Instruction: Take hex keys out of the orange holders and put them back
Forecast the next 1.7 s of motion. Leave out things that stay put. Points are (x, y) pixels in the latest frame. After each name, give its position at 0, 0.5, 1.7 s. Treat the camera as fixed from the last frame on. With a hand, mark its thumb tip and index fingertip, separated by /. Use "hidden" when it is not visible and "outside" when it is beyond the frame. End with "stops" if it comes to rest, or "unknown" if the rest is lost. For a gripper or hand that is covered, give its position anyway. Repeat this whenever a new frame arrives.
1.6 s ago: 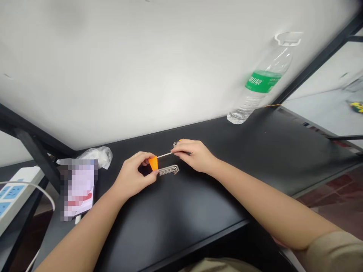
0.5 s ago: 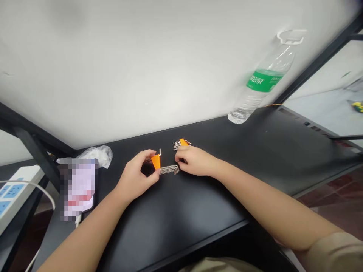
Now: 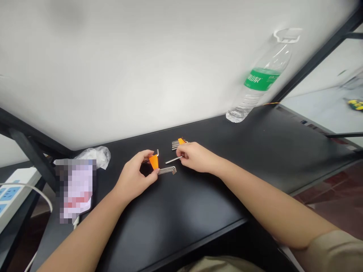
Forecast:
orange hex key holder: (154, 162) (156, 163) (163, 170)
large silver hex key: (174, 159) (166, 157) (163, 167)
left hand: (157, 170)/(154, 154) (159, 172)/(157, 156) (164, 179)/(163, 161)
right hand: (183, 159)/(181, 160) (177, 156)/(169, 158) (173, 158)/(164, 157)

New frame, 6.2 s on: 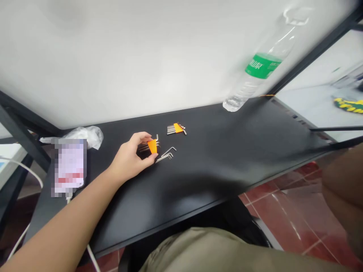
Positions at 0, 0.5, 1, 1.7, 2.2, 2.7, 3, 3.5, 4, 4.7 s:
medium silver hex key: (167, 152) (167, 152) (164, 148) (157, 146) (153, 147) hidden hidden hidden hidden hidden
small silver hex key: (164, 156) (164, 156) (164, 156) (164, 156) (164, 156) (164, 156) (164, 157) (169, 157) (160, 149) (159, 149)

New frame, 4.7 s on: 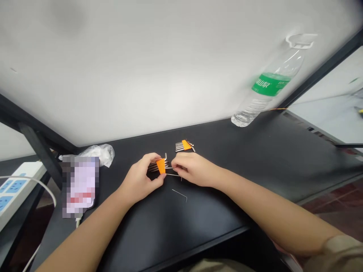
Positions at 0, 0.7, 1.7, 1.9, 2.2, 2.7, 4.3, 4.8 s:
orange hex key holder: (161, 166) (161, 166) (163, 167) (161, 165) (160, 164) (164, 171) hidden (150, 160)
right hand: (177, 169)/(178, 173) (178, 166)/(178, 170) (172, 170)/(166, 171) (171, 168)/(167, 168) (170, 167)/(166, 170) (171, 171)/(173, 169) unknown

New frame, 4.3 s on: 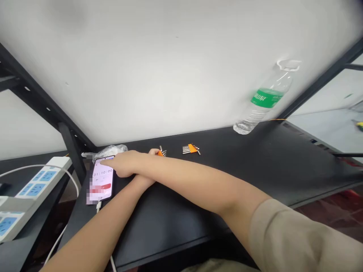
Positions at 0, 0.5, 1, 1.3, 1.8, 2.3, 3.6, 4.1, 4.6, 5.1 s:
orange hex key holder: hidden (162, 157) (163, 163) (163, 162) (166, 162) (168, 165) (167, 165) (162, 161) (166, 165) (167, 165)
thin silver hex key: (183, 172) (183, 172) (179, 179) (180, 174) (182, 166) (178, 164) (172, 167) hidden hidden hidden
thinnest silver hex key: (190, 186) (190, 186) (190, 186) (190, 186) (190, 186) (190, 186) (190, 186) (183, 177) (176, 168) (176, 167)

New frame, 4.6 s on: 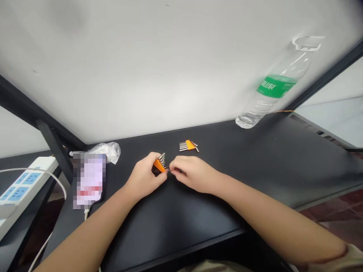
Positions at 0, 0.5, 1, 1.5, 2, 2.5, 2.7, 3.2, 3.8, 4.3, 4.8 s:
orange hex key holder: (159, 165) (160, 166) (162, 169) (164, 170) (158, 166) (154, 158) (151, 155) (148, 149) stops
orange hex key holder: (190, 145) (190, 145) (190, 145) (190, 145) (190, 145) (189, 144) (181, 151) (164, 168) stops
left hand: (164, 171)/(163, 161) (165, 172)/(164, 162) (165, 174)/(165, 166) (165, 177)/(167, 170) (167, 170)/(163, 162) (159, 162)/(156, 149) (159, 159)/(155, 147) (167, 173)/(165, 168) stops
right hand: (176, 172)/(176, 174) (174, 170)/(172, 173) (176, 170)/(176, 175) (173, 175)/(172, 180) (172, 168)/(165, 169) (190, 142)/(192, 138) (185, 151)/(184, 150) (171, 170)/(171, 165) (179, 160)/(181, 162) (176, 163)/(172, 159) (185, 157)/(180, 159)

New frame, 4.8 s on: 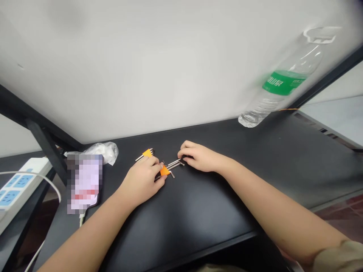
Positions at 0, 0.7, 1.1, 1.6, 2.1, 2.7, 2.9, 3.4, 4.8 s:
right hand: (185, 160)/(180, 162) (183, 160)/(181, 164) (174, 172)/(177, 165) (182, 167)/(180, 164) (182, 161)/(182, 165) (183, 159)/(182, 161) (182, 163)/(181, 165) (190, 160)/(187, 161) (172, 171)/(165, 163)

